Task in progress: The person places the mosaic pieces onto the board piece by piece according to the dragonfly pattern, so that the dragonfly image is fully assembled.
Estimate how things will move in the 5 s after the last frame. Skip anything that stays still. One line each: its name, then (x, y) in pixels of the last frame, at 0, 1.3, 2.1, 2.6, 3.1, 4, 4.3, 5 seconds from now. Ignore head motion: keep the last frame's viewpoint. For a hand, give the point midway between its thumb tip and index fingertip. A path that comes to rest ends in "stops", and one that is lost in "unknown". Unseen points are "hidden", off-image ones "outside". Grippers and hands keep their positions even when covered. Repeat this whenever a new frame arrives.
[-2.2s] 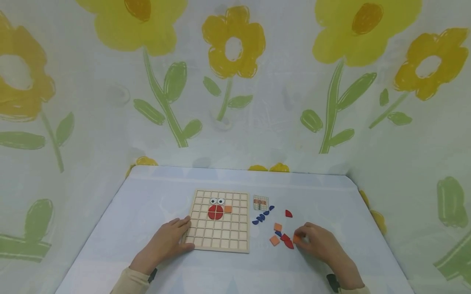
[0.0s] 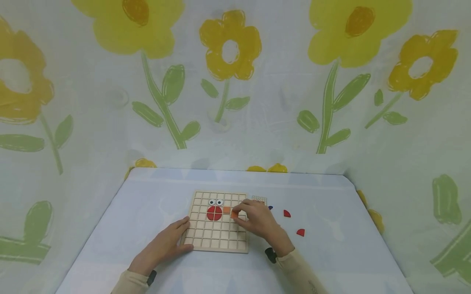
right hand: (232, 217) (222, 218) (222, 220) (227, 219) (245, 214) (273, 225) (275, 230) (276, 228)

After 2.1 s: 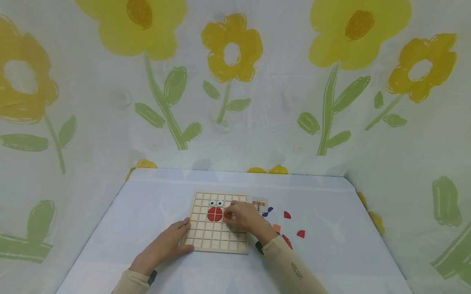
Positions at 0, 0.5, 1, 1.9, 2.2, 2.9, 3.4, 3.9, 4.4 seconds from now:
right hand: (223, 221) (228, 219) (245, 215) (273, 226) (275, 231) (276, 229) (275, 229) (276, 229) (274, 225)

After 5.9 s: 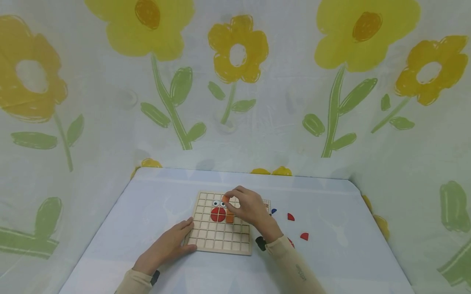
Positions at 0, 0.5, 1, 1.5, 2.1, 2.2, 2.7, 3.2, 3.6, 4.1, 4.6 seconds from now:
orange square tile: (225, 198) (209, 198) (208, 208) stops
right hand: (223, 202) (207, 200) (204, 209) (204, 211) (204, 211) (204, 211) (204, 210) (205, 210) (214, 210) (239, 210) (262, 232)

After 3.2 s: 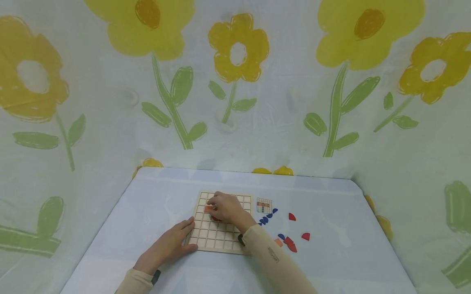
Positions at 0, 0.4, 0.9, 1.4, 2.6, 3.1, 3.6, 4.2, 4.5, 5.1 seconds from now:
orange square tile: (279, 242) (279, 242) (279, 242) hidden (276, 242) (276, 242) (275, 243) (274, 243) (272, 239) (254, 221)
right hand: (206, 209) (214, 209) (240, 210) (263, 232) (273, 246) (273, 246) (273, 247) (272, 246) (269, 242) (253, 225)

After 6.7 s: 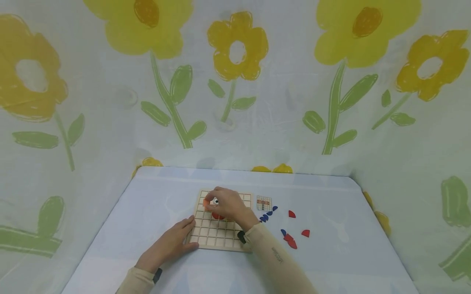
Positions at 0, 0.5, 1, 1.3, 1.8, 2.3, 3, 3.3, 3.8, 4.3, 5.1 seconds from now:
orange square tile: (207, 203) (207, 212) stops
right hand: (204, 206) (204, 215) (204, 217) (204, 217) (204, 216) (209, 213) (243, 209) (261, 206) (284, 209) (290, 215) (289, 217)

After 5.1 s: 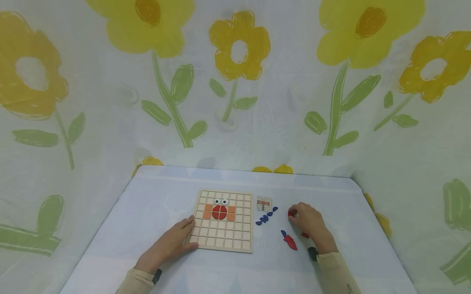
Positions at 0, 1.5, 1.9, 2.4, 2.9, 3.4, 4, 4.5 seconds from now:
red quarter-circle tile: (292, 213) (277, 204) (257, 206) (242, 206) (240, 207) stops
right hand: (289, 218) (273, 208) (254, 210) (238, 210) (235, 211) (234, 212) (235, 212) (242, 210)

